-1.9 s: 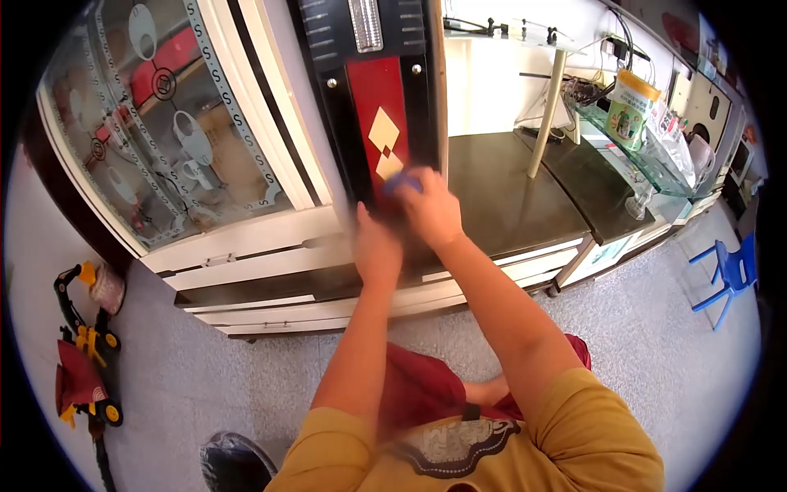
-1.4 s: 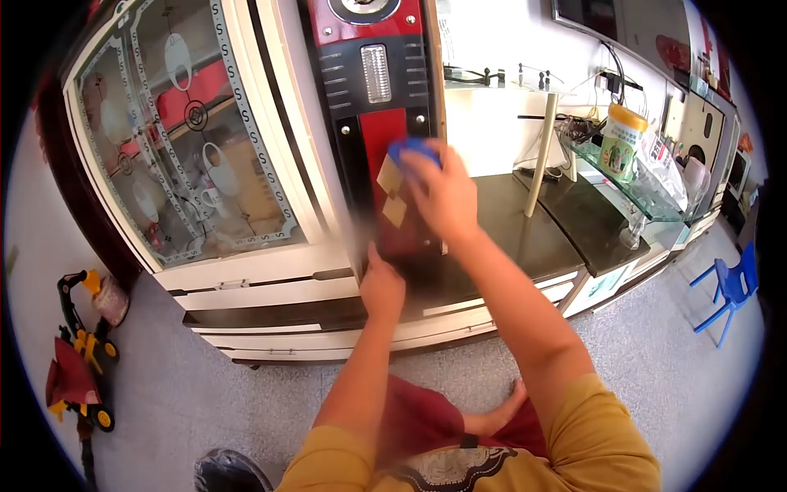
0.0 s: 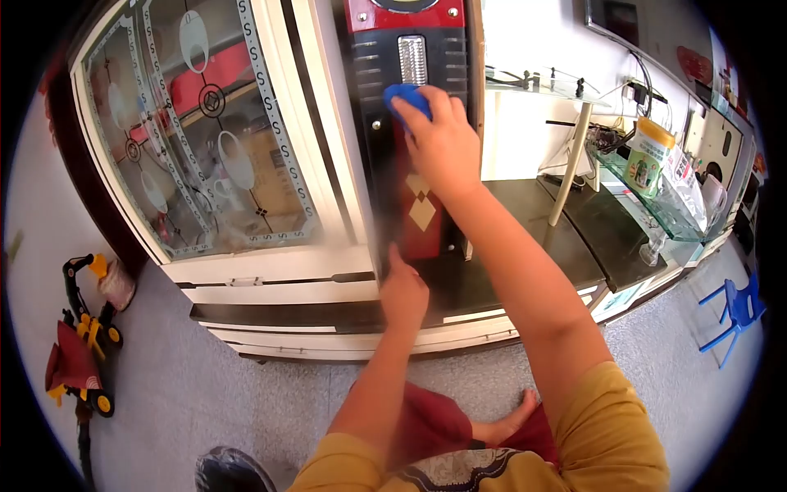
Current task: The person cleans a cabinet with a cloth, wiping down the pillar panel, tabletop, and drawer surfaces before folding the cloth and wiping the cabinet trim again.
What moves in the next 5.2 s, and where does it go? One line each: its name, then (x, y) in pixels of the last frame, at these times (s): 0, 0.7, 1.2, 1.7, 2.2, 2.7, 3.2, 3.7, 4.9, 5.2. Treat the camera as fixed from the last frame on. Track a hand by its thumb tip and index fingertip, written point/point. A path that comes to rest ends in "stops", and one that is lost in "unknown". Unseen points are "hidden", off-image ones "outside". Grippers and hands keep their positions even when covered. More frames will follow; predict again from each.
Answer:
blue cleaning cloth: (406, 101) (403, 240) (380, 142) (426, 164) (395, 133) (412, 242) (373, 143) (420, 194) (413, 243) (381, 121)
right hand: (412, 132)/(396, 106) (410, 256)/(400, 243) (385, 167)/(375, 138) (426, 183)/(419, 154) (402, 161)/(384, 133) (418, 259)/(407, 246) (372, 167)/(371, 135) (420, 214)/(416, 187) (428, 254)/(413, 244) (394, 149)/(374, 120)

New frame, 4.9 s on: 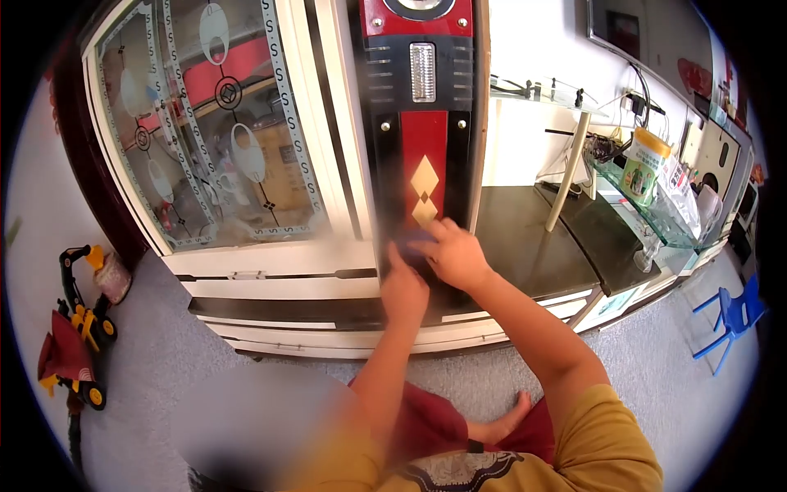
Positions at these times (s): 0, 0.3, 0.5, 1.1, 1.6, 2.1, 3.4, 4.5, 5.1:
blue cleaning cloth: (416, 242) (391, 122) (389, 158) (421, 252) (458, 175) (450, 247) (450, 248) (437, 208) (464, 40)
left hand: (411, 273)/(388, 245) (412, 274)/(390, 245) (412, 274)/(389, 245) (410, 270)/(386, 244) (414, 271)/(394, 241) (419, 265)/(403, 238) (443, 270)/(457, 250) (426, 230)/(447, 205) (460, 69)/(479, 39)
right hand: (430, 253)/(415, 243) (402, 150)/(384, 121) (404, 178)/(385, 158) (436, 261)/(422, 251) (449, 196)/(461, 161) (444, 263)/(456, 235) (479, 281)/(478, 278) stops

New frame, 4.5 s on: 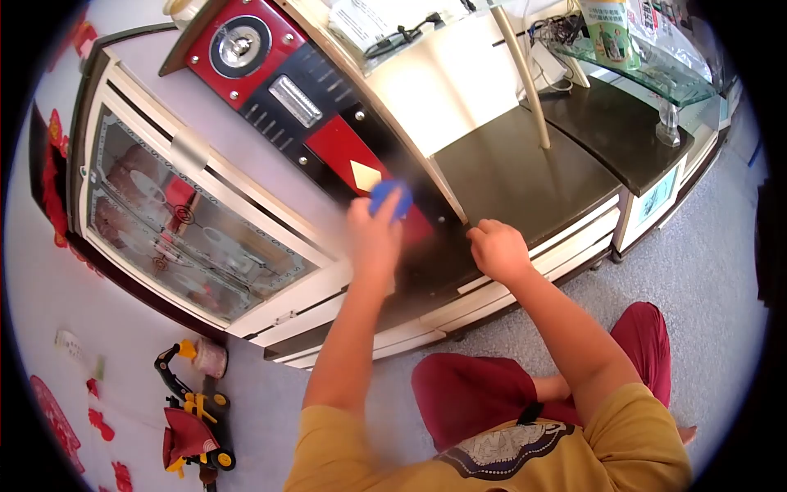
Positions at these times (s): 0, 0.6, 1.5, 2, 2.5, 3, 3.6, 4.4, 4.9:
blue cleaning cloth: (390, 198) (295, 53) (258, 54) (337, 118) (265, 49) (318, 97) (272, 45) (225, 79) (313, 149)
left hand: (392, 222)/(397, 191) (314, 78)/(306, 41) (273, 77)/(263, 44) (348, 151)/(338, 110) (282, 71)/(264, 40) (338, 125)/(317, 90) (295, 64)/(274, 35) (244, 86)/(213, 72) (338, 164)/(300, 146)

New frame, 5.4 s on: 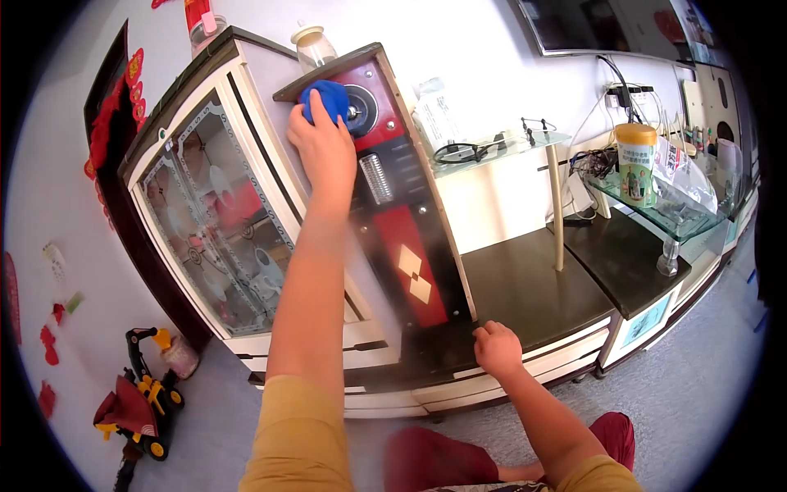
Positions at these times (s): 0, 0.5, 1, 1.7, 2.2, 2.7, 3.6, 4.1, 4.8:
blue cleaning cloth: (325, 102) (354, 157) (378, 98) (457, 313) (406, 199) (429, 289) (412, 222) (445, 316) (376, 263)
left hand: (337, 119)/(313, 92) (363, 172)/(342, 150) (385, 128)/(376, 93) (453, 314)/(444, 295) (431, 328)/(417, 302) (430, 328)/(413, 305) (425, 334)/(405, 314) (422, 336)/(403, 314) (420, 340)/(397, 318)
right hand: (479, 339)/(479, 339) (479, 339)/(479, 338) (478, 342)/(480, 340) (464, 338)/(472, 304) (427, 219)/(403, 197) (443, 306)/(423, 298) (417, 236)/(408, 227) (449, 322)/(442, 320) (383, 276)/(370, 270)

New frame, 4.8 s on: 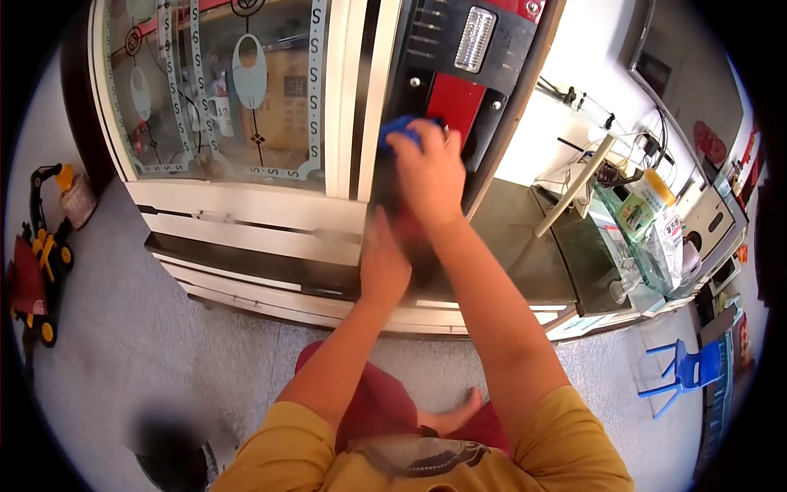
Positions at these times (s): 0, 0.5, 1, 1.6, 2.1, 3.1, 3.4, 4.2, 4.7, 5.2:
blue cleaning cloth: (405, 133) (411, 190) (425, 40) (455, 250) (390, 256) (449, 259) (467, 260) (458, 255) (502, 259) (530, 263)
left hand: (394, 247)/(378, 211) (395, 251)/(382, 215) (389, 248)/(376, 209) (381, 251)/(388, 224) (376, 257)/(390, 237) (395, 257)/(398, 260) (390, 258)/(394, 260) (388, 256)/(395, 254) stops
right hand: (403, 154)/(393, 138) (425, 205)/(418, 188) (424, 64)/(412, 43) (457, 258)/(459, 250) (388, 262)/(390, 257) (431, 271)/(428, 267) (468, 272)/(468, 268) (462, 265)/(460, 267) (501, 265)/(504, 264) (522, 272)/(524, 270)

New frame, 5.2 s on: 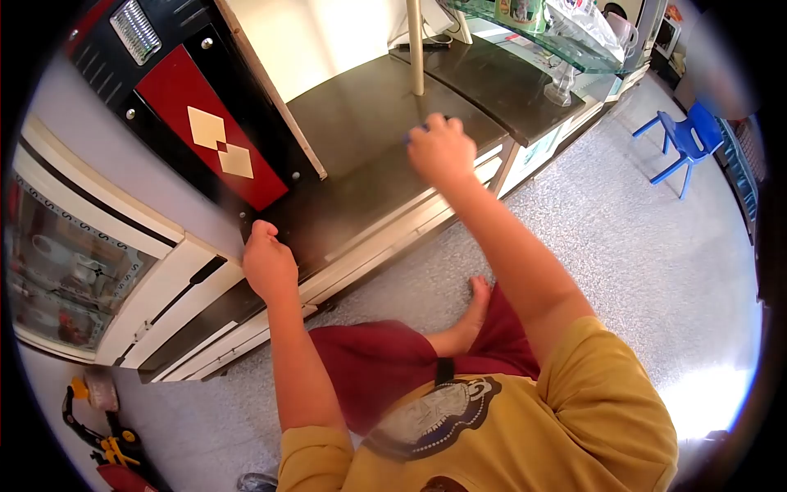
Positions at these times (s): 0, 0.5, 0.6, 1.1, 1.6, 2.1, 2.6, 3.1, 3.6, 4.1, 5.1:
blue cleaning cloth: (418, 132) (295, 215) (318, 196) (459, 115) (289, 210) (374, 157) (351, 171) (364, 165) (437, 128) (288, 228) (191, 330)
left hand: (269, 241)/(271, 234) (268, 241)/(270, 235) (268, 242)/(269, 236) (270, 240)/(270, 233) (256, 245)/(254, 228) (259, 246)/(262, 230) (271, 239)/(275, 234) (269, 243)/(273, 235) (272, 239)/(275, 234) (290, 247)/(269, 227) (197, 344)/(180, 329)
right hand: (416, 146)/(418, 143) (298, 233)/(301, 225) (322, 210)/(326, 203) (458, 117)/(464, 113) (294, 221)/(297, 218) (374, 163)/(380, 155) (346, 190)/(349, 184) (368, 174)/(369, 166) (438, 135)/(444, 131) (287, 246)/(275, 210) (333, 177)/(326, 178)

